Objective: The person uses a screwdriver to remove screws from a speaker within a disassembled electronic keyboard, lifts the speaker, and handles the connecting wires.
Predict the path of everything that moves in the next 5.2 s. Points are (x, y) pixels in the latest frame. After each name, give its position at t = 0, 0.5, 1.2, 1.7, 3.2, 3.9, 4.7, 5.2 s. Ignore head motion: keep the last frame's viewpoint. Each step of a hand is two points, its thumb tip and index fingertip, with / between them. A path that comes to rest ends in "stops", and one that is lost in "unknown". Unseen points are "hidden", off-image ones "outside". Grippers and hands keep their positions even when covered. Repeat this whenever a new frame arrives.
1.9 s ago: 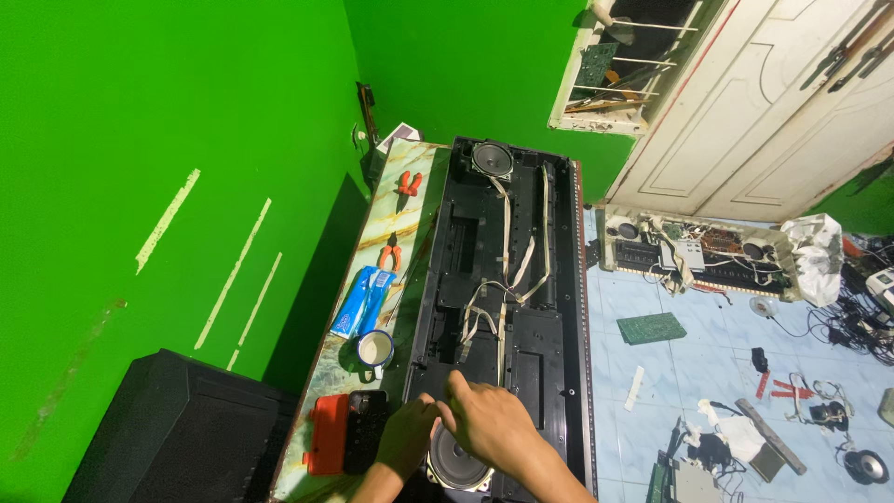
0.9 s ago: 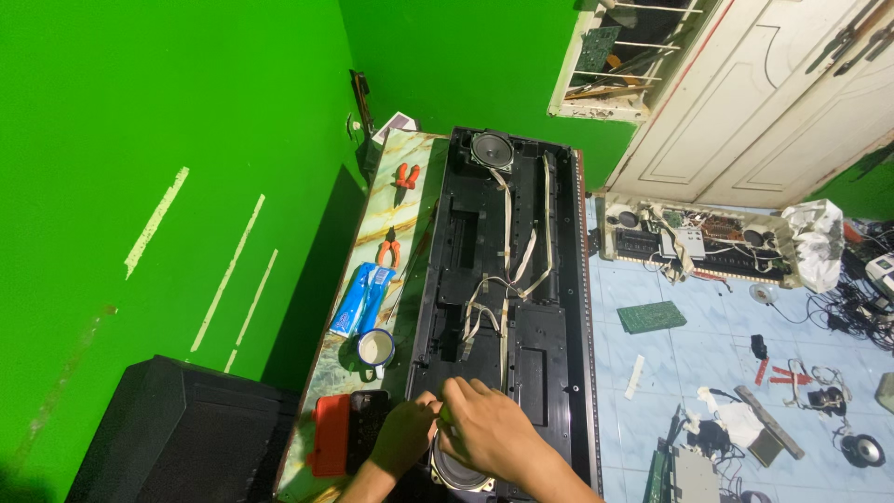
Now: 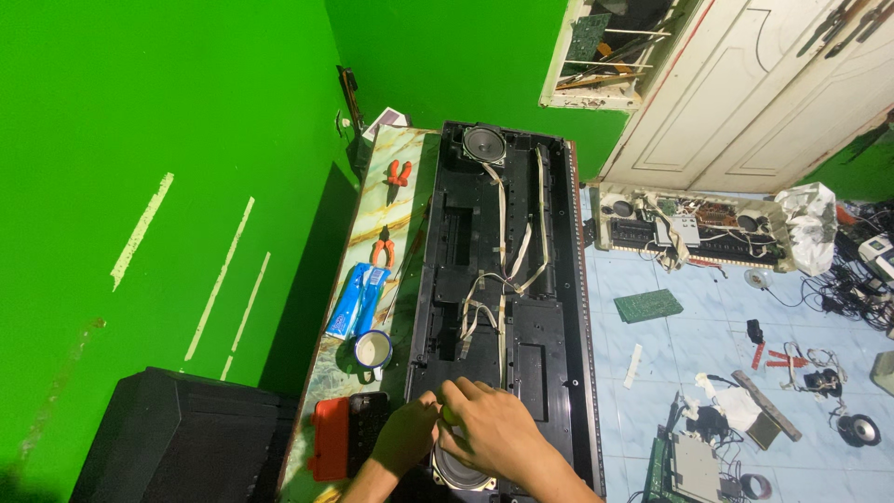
right hand: (437, 430)/(453, 401) (431, 430)/(451, 403) (429, 416)/(448, 392) (423, 415)/(447, 402) (429, 416)/(444, 387) (432, 430)/(436, 398) (438, 421)/(448, 388) (430, 405)/(450, 378)

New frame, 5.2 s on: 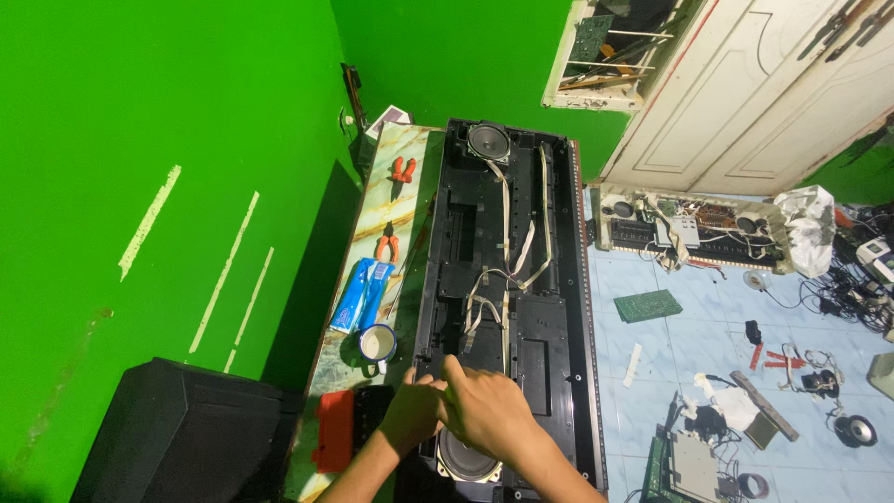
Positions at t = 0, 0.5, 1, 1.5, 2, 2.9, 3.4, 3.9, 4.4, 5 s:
right hand: (435, 401)/(455, 375) (438, 421)/(451, 388) (446, 410)/(453, 380) (444, 397)/(462, 378) (432, 409)/(463, 400) (436, 400)/(460, 382) (442, 419)/(455, 394) (442, 435)/(452, 400) (434, 398)/(454, 383) (446, 414)/(457, 385)

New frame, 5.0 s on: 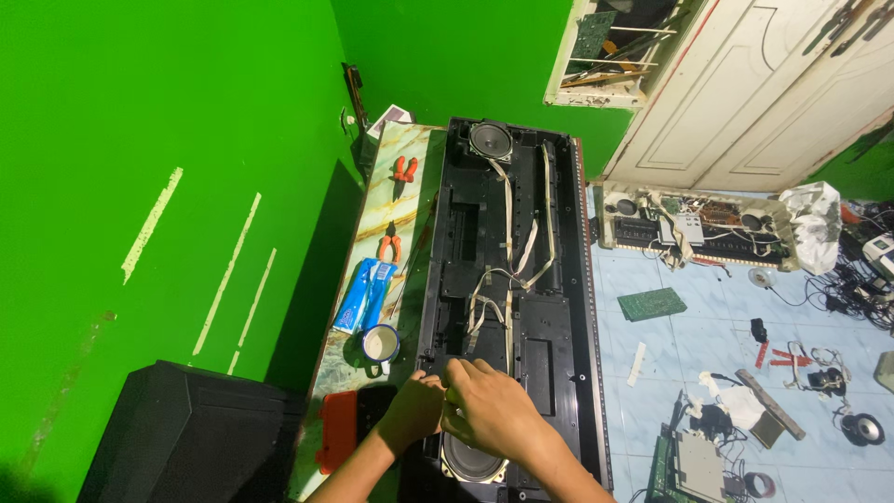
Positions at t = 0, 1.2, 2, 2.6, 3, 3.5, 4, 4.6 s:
right hand: (446, 412)/(456, 383) (431, 406)/(453, 399) (433, 400)/(455, 394) (436, 406)/(454, 384) (433, 406)/(451, 378) (435, 427)/(447, 391) (431, 402)/(454, 388) (428, 405)/(454, 392)

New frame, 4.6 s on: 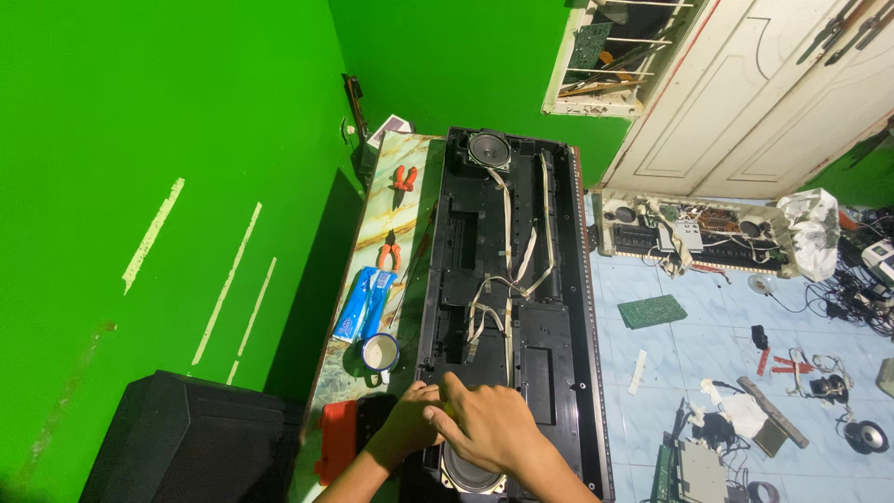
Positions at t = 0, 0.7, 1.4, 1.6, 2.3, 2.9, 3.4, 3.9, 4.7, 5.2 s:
left hand: (450, 425)/(441, 416) (452, 424)/(444, 416) (447, 438)/(445, 421) (459, 435)/(454, 413) (456, 429)/(456, 405) (453, 429)/(453, 414) (457, 430)/(449, 413) (458, 437)/(454, 409) (451, 434)/(444, 420) (451, 430)/(442, 419)
right hand: (431, 412)/(456, 399) (439, 440)/(454, 404) (435, 419)/(452, 401) (439, 435)/(443, 408) (432, 434)/(447, 405) (438, 424)/(459, 402) (449, 426)/(464, 399) (443, 411)/(464, 390) (441, 419)/(465, 397) (439, 422)/(463, 396)

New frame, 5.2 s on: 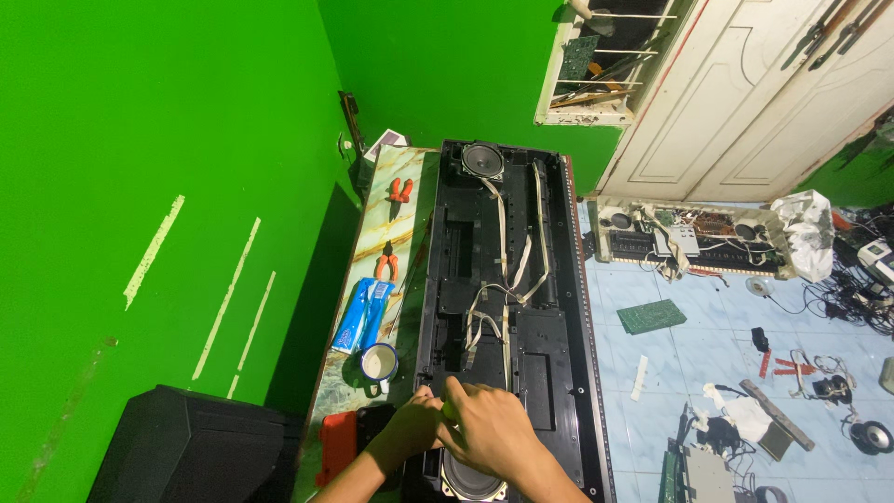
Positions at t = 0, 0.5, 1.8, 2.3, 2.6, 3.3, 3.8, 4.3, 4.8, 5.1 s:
red and yellow screwdriver: (448, 411) (448, 415) (460, 417) (468, 412) (477, 412) (477, 410) (469, 415) (469, 418) (468, 414) (465, 409)
left hand: (451, 438)/(442, 428) (442, 437)/(444, 417) (444, 422)/(445, 420) (449, 417)/(449, 406) (446, 409)/(449, 406) (456, 413)/(453, 408) (463, 436)/(459, 432) (459, 446)/(456, 442) stops
right hand: (437, 428)/(460, 401) (435, 431)/(459, 406) (445, 436)/(468, 407) (458, 430)/(477, 408) (471, 427)/(484, 408) (486, 438)/(502, 430) (471, 470)/(485, 428) (469, 455)/(485, 431) (475, 451)/(487, 425) (466, 453)/(463, 432)

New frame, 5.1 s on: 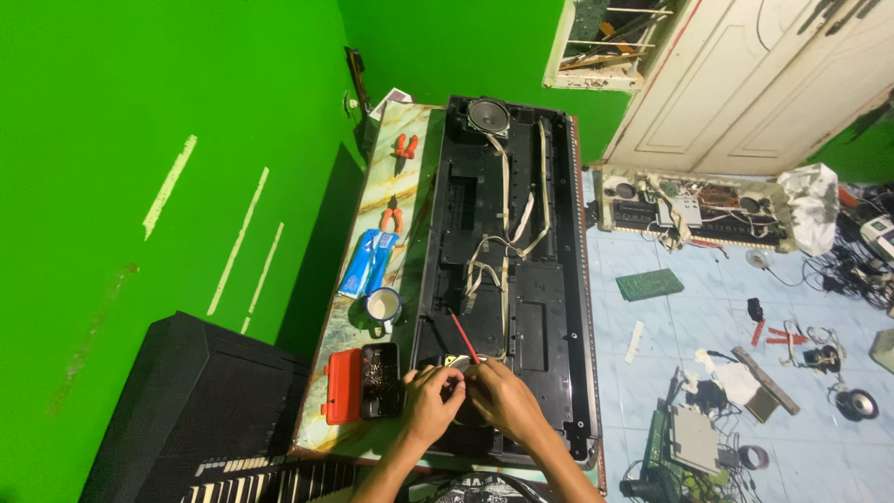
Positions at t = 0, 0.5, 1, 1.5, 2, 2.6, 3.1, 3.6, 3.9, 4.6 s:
red and yellow screwdriver: (472, 354) (488, 356) (499, 343) (502, 343) (490, 354) (489, 356) (508, 355) (503, 344) (508, 352) (570, 411)
left hand: (463, 386)/(460, 380) (429, 371)/(426, 367) (396, 368)/(392, 359) (401, 371)/(396, 361) (418, 362)/(417, 351) (497, 379)/(498, 363) (514, 375)/(517, 357) (500, 366)/(506, 352) (490, 363)/(506, 345) (550, 390)/(559, 378)
right hand: (473, 394)/(471, 375) (435, 380)/(436, 368) (404, 369)/(405, 354) (409, 370)/(412, 360) (433, 372)/(436, 357) (505, 389)/(511, 370) (520, 380)/(525, 365) (515, 380)/(519, 359) (511, 385)/(512, 361) (561, 439)/(565, 411)

